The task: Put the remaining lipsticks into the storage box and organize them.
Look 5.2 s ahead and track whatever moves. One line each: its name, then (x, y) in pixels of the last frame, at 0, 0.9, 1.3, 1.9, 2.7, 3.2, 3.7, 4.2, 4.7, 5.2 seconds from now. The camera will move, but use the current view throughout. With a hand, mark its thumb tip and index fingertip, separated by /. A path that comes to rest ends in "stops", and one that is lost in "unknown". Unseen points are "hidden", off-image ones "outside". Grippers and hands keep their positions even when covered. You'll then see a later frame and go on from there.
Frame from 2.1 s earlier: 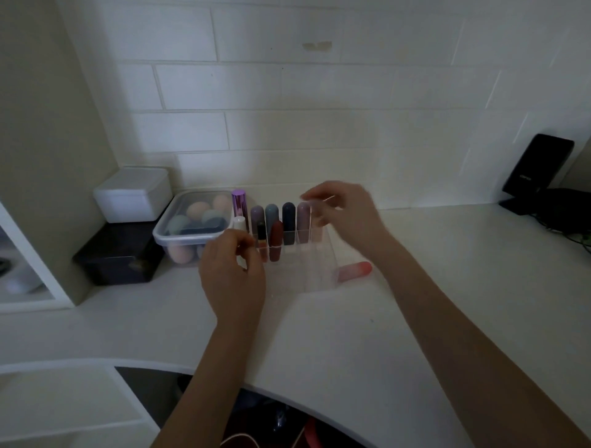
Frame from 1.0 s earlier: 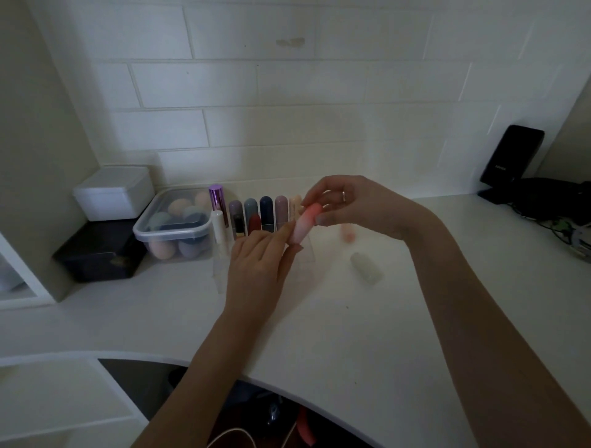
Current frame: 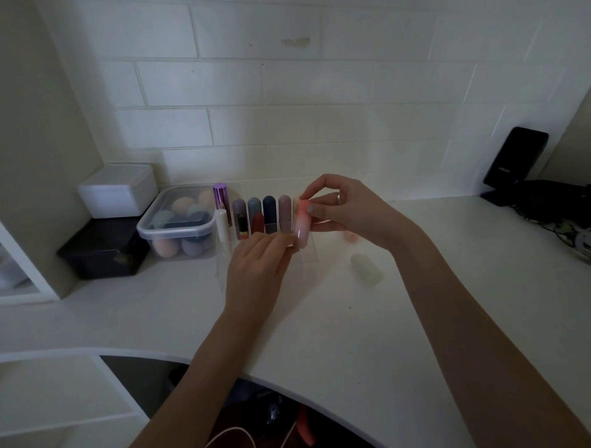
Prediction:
coral pink lipstick: (302, 223) (280, 202) (270, 232) (271, 226) stops
pale pink lipstick: (351, 236) (351, 236) (351, 236) (330, 233) (299, 228) (293, 211) (288, 222) (287, 231) stops
frosted white lipstick: (367, 269) (367, 269) (367, 269) (367, 269) (367, 269) (367, 269) (351, 263) (332, 256) (310, 247) (294, 229)
left hand: (295, 246)/(289, 241) (251, 238)/(247, 237) (252, 241)/(249, 239) (269, 235)/(261, 243) (289, 243)/(282, 220) (277, 232)/(271, 225) (265, 242)/(268, 242) (267, 246)/(271, 245) (314, 259)/(297, 224) (302, 248)/(282, 214)
right hand: (305, 209)/(303, 202) (289, 198)/(294, 193) (285, 221)/(269, 212) (335, 239)/(337, 229) (307, 230)/(297, 206) (298, 206)/(298, 194) (288, 217)/(282, 208) (346, 270)/(355, 256) (308, 257)/(303, 238) (296, 225)/(278, 209)

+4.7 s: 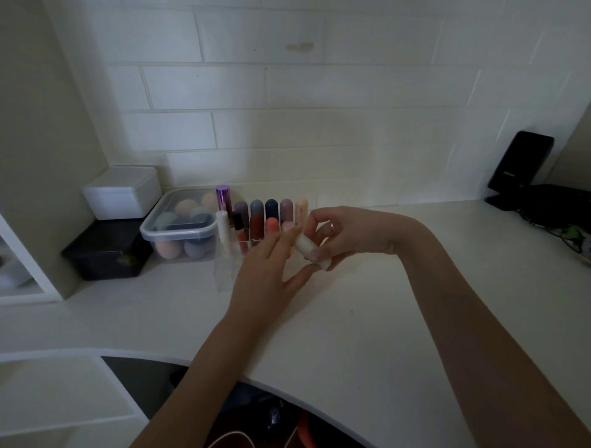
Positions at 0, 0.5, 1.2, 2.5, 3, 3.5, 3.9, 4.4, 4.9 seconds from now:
frosted white lipstick: (311, 250) (295, 231) (307, 209) (315, 220) (315, 220) (315, 220) (315, 220) hidden hidden
clear plastic lipstick organizer: (259, 254) (259, 254) (259, 254) (274, 257) (290, 236) (272, 213) stops
orange lip gloss with black cap: (240, 232) (240, 232) (240, 232) (240, 232) (240, 232) (240, 232) (240, 232) (238, 179) (243, 189)
left hand: (316, 262)/(299, 227) (303, 251)/(284, 217) (272, 247)/(274, 239) (248, 285)/(241, 269) (270, 250)/(255, 248) (252, 250)/(241, 234) (243, 239)/(245, 215) (248, 233)/(251, 219) (251, 235)/(252, 217)
right hand: (310, 260)/(305, 241) (298, 228)/(280, 212) (311, 206)/(304, 195) (304, 259)/(307, 247) (319, 239)/(320, 231) (299, 213)/(301, 208) (291, 164)/(296, 152) (241, 180)/(239, 172) (239, 174)/(249, 173)

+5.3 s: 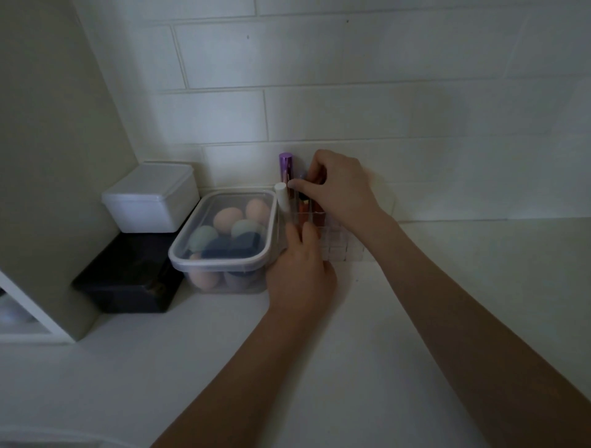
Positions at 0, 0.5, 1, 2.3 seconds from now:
left hand: (312, 263)/(312, 241) (315, 260)/(312, 239) (321, 252)/(312, 238) (317, 268)/(314, 251)
right hand: (288, 181)/(310, 182) (292, 184)/(294, 181) (307, 152)/(307, 159) (295, 168)/(287, 166)

